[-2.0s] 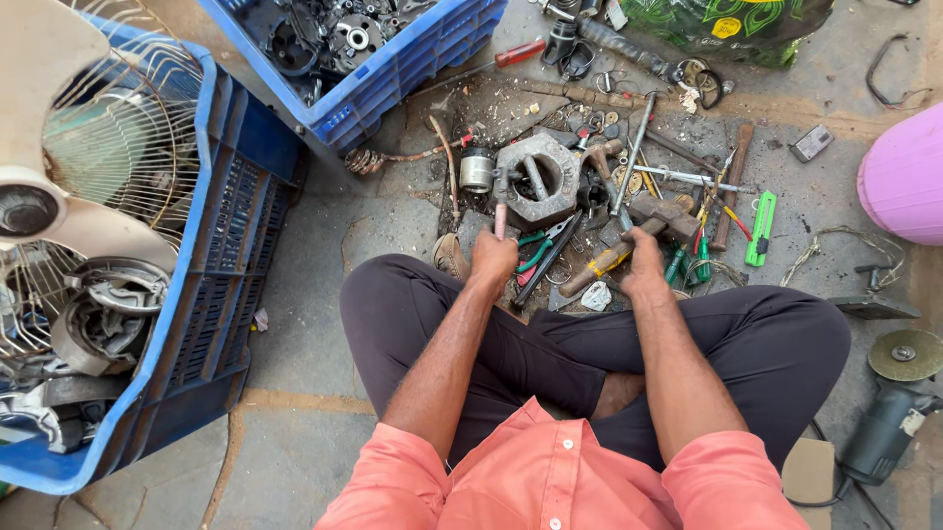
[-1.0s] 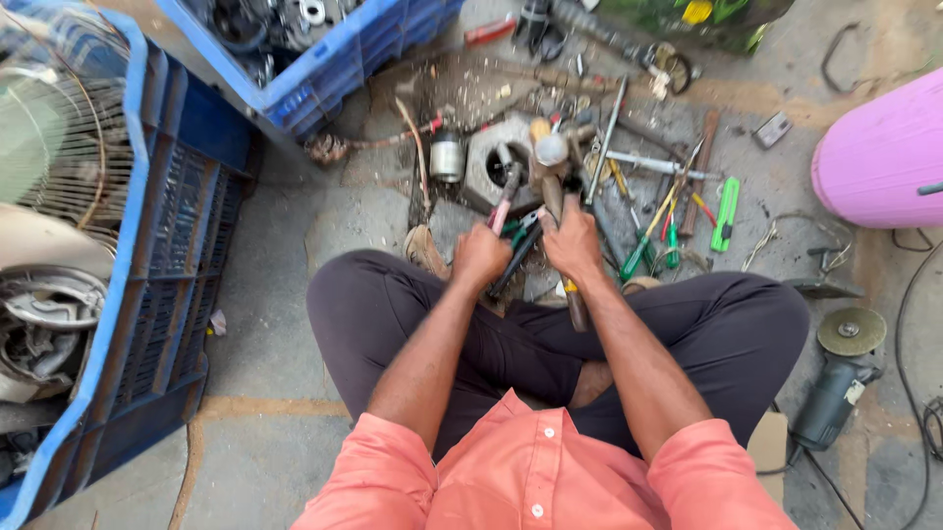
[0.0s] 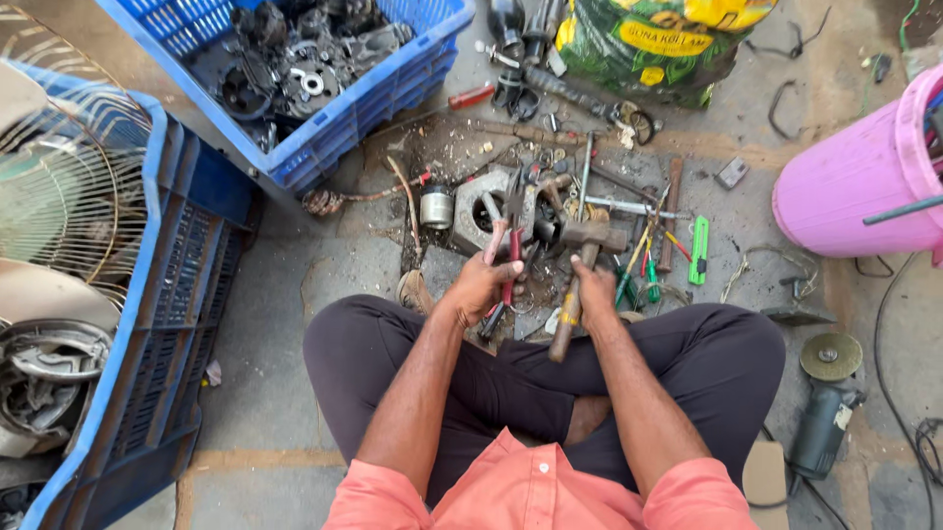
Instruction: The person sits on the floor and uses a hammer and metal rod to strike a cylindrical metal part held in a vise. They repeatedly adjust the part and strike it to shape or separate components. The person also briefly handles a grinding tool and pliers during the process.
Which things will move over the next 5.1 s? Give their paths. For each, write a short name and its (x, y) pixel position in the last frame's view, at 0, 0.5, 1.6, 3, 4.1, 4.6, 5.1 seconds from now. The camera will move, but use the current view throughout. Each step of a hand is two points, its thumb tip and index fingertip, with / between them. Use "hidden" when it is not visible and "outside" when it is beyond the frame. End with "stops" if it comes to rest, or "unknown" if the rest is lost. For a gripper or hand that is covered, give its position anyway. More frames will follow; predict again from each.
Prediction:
wooden-handled hammer with yellow band: (585, 265) (573, 279) (573, 279) (560, 245) (471, 187) (473, 205) (536, 212)
pliers with pink-red handles: (505, 236) (524, 248) (537, 244) (453, 257) (451, 248) (454, 245) (481, 256)
left hand: (522, 266)/(522, 250) (517, 280)/(532, 254) (543, 283)/(537, 245) (474, 279)/(459, 284) (471, 282)/(459, 277) (474, 278)/(461, 276) (487, 291)/(462, 271)
right hand: (572, 260)/(572, 268) (581, 218)/(590, 185) (584, 198)/(577, 193) (542, 258)/(550, 252) (475, 213)/(491, 199) (483, 233)/(505, 218) (534, 225)/(543, 230)

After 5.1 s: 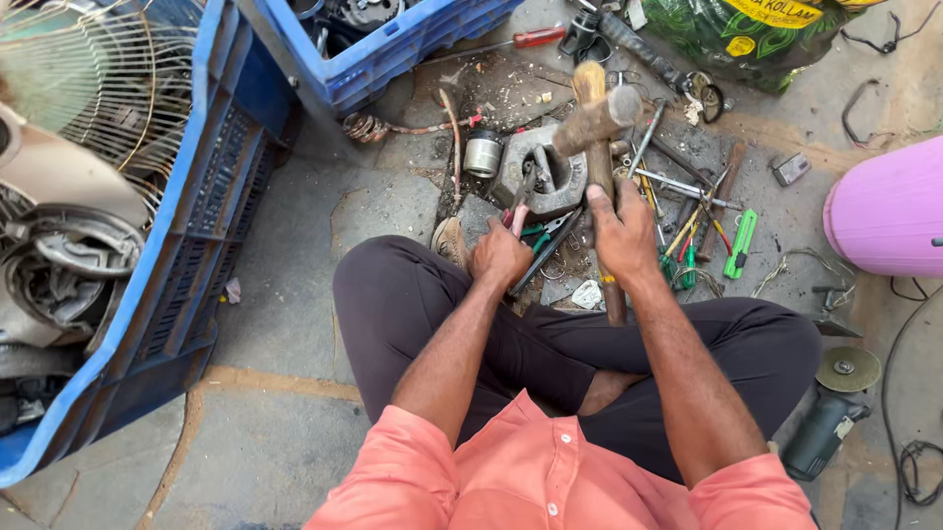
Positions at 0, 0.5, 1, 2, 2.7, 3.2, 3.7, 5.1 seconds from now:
wooden-handled hammer with yellow band: (601, 174) (616, 212) (616, 249) (589, 253) (589, 253) (597, 238) (600, 212) (585, 177)
pliers with pink-red handles: (519, 212) (534, 219) (543, 210) (563, 221) (514, 202) (504, 222) (501, 227) (525, 248)
left hand: (519, 249)/(495, 224) (526, 247)/(504, 227) (544, 247)/(541, 229) (555, 259)/(556, 222) (520, 235)/(514, 224) (519, 251)/(490, 236) (519, 252)/(500, 243) (541, 269)/(515, 253)
right hand: (594, 187)/(600, 195) (609, 219)/(609, 237) (600, 248)/(598, 255) (621, 176)/(620, 185) (593, 188)/(603, 193) (571, 240)/(574, 242) (576, 229)/(588, 224) (569, 212)/(596, 173)

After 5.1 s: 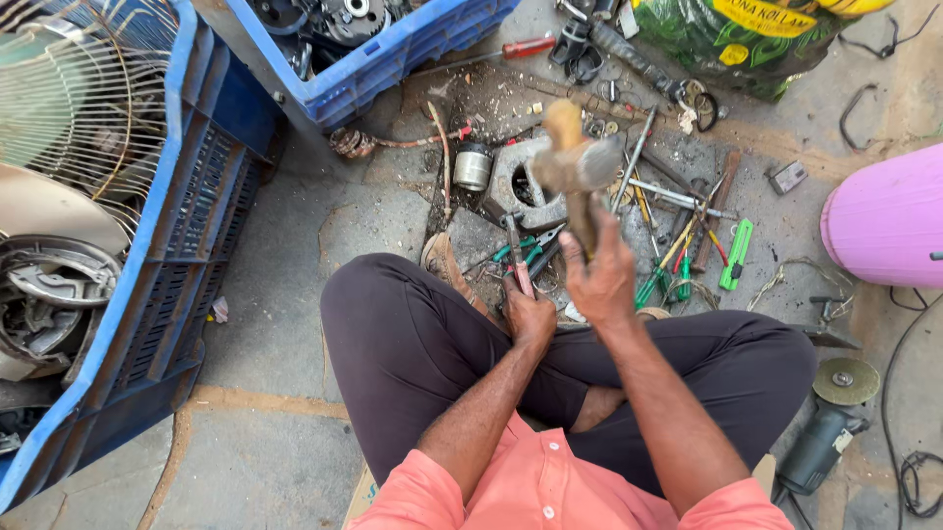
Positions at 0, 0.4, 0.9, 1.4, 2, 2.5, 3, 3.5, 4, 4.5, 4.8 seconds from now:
wooden-handled hammer with yellow band: (581, 206) (586, 183) (570, 221) (585, 209) (637, 197) (606, 201) (571, 227) (612, 225) (602, 277) (615, 287) (615, 287)
pliers with pink-red handles: (520, 266) (521, 257) (523, 267) (523, 259) (525, 267) (522, 263) (523, 258) (525, 253) (510, 262) (519, 251) (525, 245)
left hand: (537, 288)/(510, 272) (541, 286)/(506, 261) (544, 287)/(511, 267) (540, 295)/(511, 270) (540, 292)/(510, 271) (536, 290)/(509, 265) (539, 295)/(514, 263) (536, 280)/(512, 263) (540, 281)/(514, 267) (547, 268)/(515, 246) (554, 257)/(525, 246)
right hand: (565, 238)/(592, 200) (580, 230)/(605, 186) (570, 251)/(589, 220) (579, 256)/(598, 227) (609, 228)/(647, 210) (594, 232)/(627, 200) (557, 258)/(582, 221) (583, 235)/(610, 200) (578, 270)/(591, 269) (658, 213)/(662, 217) outside

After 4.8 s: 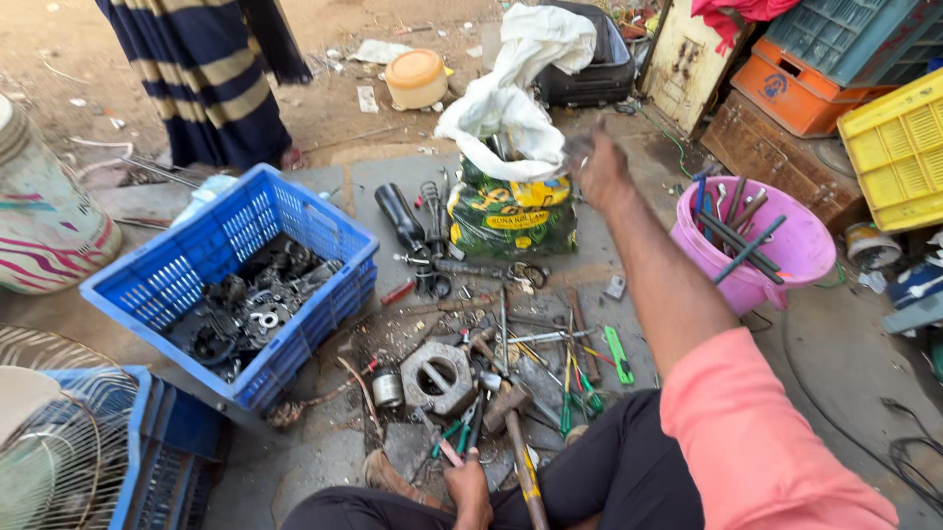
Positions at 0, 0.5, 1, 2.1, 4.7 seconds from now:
pliers with pink-red handles: (446, 446) (448, 463) (434, 473) hidden hidden
pink bucket of tools: (747, 247) (747, 247) (747, 247) (746, 297) (809, 283)
left hand: (472, 443)/(450, 447) (473, 447)/(437, 444) (451, 446)/(422, 448) (445, 463)/(416, 463) (427, 453)/(394, 450)
right hand: (603, 115)/(577, 131) (591, 102)/(575, 120) (666, 200)/(648, 202) (639, 292)/(649, 281) (651, 310)/(651, 304)

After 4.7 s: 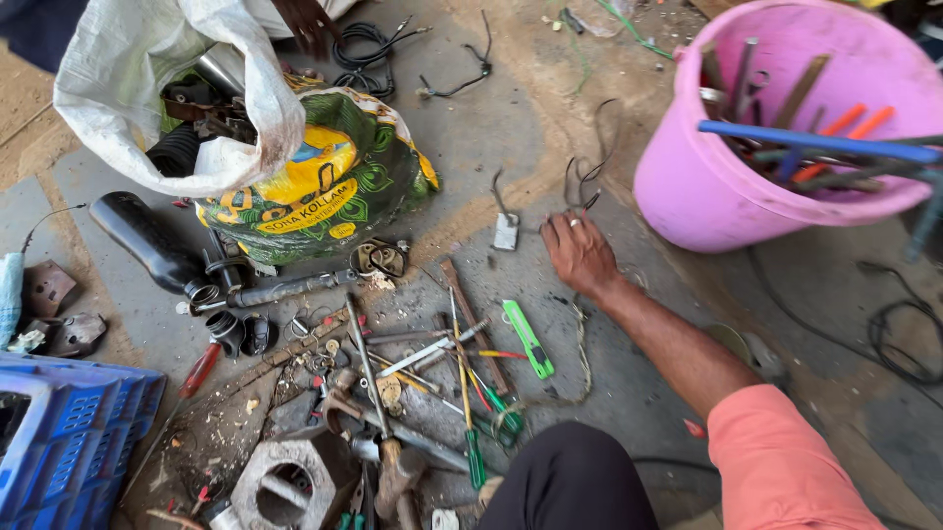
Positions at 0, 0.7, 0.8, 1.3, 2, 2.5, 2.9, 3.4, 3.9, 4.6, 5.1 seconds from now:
pliers with pink-red handles: hidden outside outside outside outside outside outside outside (350, 511) (351, 475) (337, 489)
coiled black cable with metal plug: (364, 59) (364, 59) (364, 59) (364, 59) (364, 59) (519, 197) (526, 234) (573, 263) (572, 242) stops
bent black rubber strip: (497, 191) (698, 257) (699, 257) (715, 254) hidden hidden hidden hidden hidden hidden hidden
thin black cable with red wire ends: (589, 169) (611, 202) (615, 202) (621, 200) (624, 208) (619, 216) stops
left hand: (349, 499)/(314, 505) outside/(366, 529) outside outside outside outside outside (370, 528)/(363, 528) (375, 499)/(374, 505) (360, 478)/(366, 477) (354, 487)/(365, 492)
right hand: (554, 240)/(552, 229) (674, 238)/(665, 235) (679, 239)/(674, 238) (723, 241)/(720, 238) (714, 252)/(719, 238) (540, 236)/(531, 204) (541, 271)/(536, 250) (595, 276)/(583, 258) (585, 448)/(576, 419) outside (474, 299)/(467, 263)

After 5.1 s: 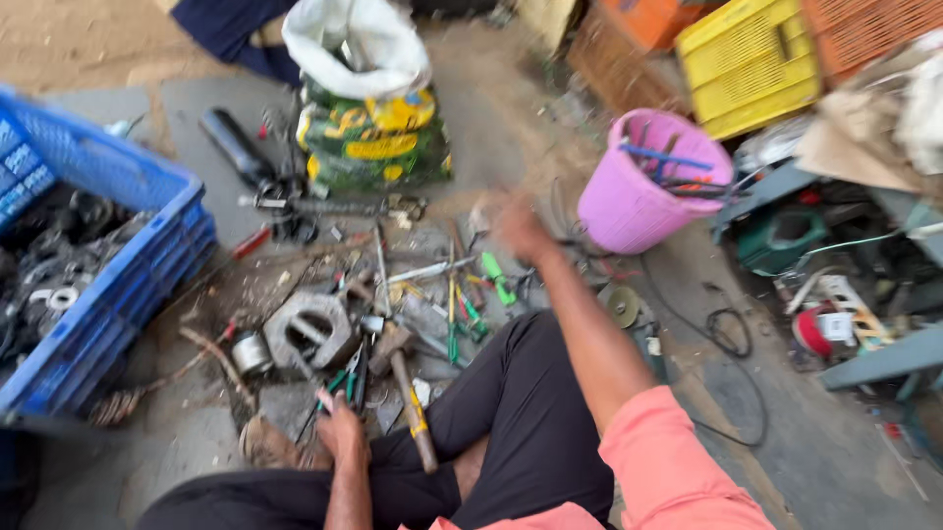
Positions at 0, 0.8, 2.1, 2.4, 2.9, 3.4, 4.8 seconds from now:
wooden-handled hammer with yellow band: (404, 383) (404, 383) (416, 380) (409, 376) (336, 337) (341, 309) (364, 380)
pliers with pink-red handles: (323, 393) (329, 400) (346, 406) (340, 406) (348, 402) (350, 402) (354, 410)
left hand: (341, 389)/(342, 406) (364, 395)/(359, 412) (372, 411)/(361, 418) (366, 408)/(352, 412) (366, 411)/(352, 413) (370, 414)/(356, 414) (379, 402)/(347, 403)
right hand: (487, 227)/(487, 203) (513, 202)/(481, 195) (403, 392)/(419, 392) (399, 382)/(406, 383) (345, 352)/(353, 354) (346, 327)/(359, 326) (359, 394)/(377, 372)

